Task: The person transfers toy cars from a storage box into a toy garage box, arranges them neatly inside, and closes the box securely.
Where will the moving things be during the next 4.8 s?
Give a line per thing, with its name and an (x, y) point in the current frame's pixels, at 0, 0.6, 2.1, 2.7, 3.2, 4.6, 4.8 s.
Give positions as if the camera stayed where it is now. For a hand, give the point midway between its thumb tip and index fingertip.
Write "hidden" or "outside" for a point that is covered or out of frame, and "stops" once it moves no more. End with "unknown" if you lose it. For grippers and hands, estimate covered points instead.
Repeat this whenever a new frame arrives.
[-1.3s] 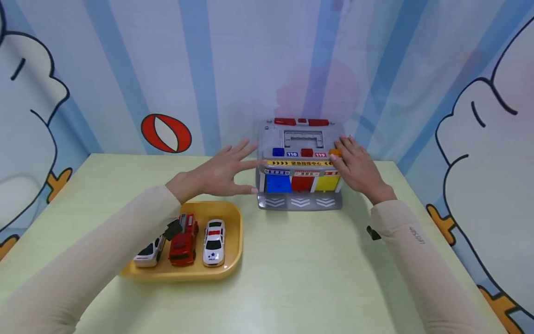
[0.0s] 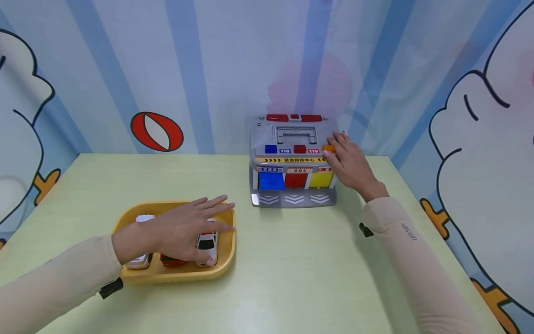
white toy police car: (207, 244) (207, 244) (207, 250) (208, 252) (206, 252) (247, 240) (255, 241)
left hand: (229, 239) (220, 247) (219, 255) (220, 256) (217, 257) (255, 245) (261, 244)

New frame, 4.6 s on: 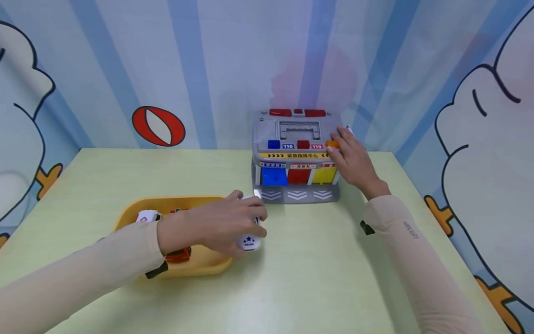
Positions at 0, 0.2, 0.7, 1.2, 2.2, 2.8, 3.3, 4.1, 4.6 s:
white toy police car: (249, 237) (258, 237) (268, 234) (272, 228) (275, 216) (275, 209) (278, 202) (273, 192) (273, 194)
left hand: (257, 241) (263, 241) (272, 238) (276, 232) (278, 219) (278, 210) (275, 206) (271, 210) (269, 214)

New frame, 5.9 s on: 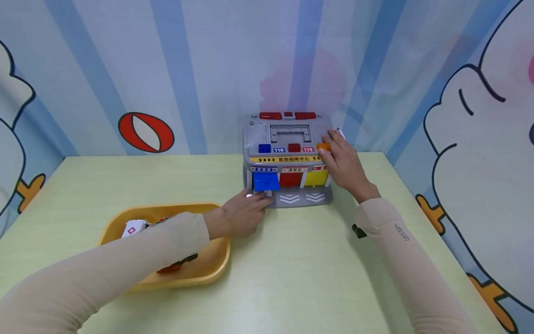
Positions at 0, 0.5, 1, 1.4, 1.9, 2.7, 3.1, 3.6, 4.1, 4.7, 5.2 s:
left hand: (261, 213) (264, 219) (264, 222) (262, 218) (261, 215) (274, 224) (284, 227) (275, 217) (269, 219) unknown

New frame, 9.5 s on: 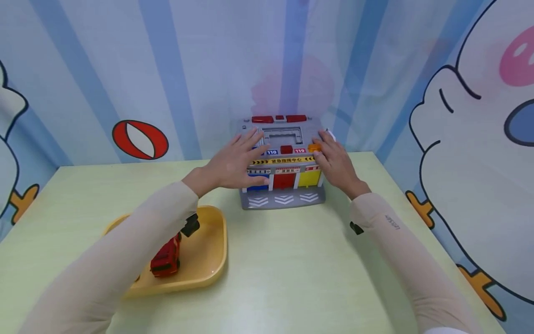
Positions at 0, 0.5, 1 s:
left hand: (269, 163) (267, 149) unknown

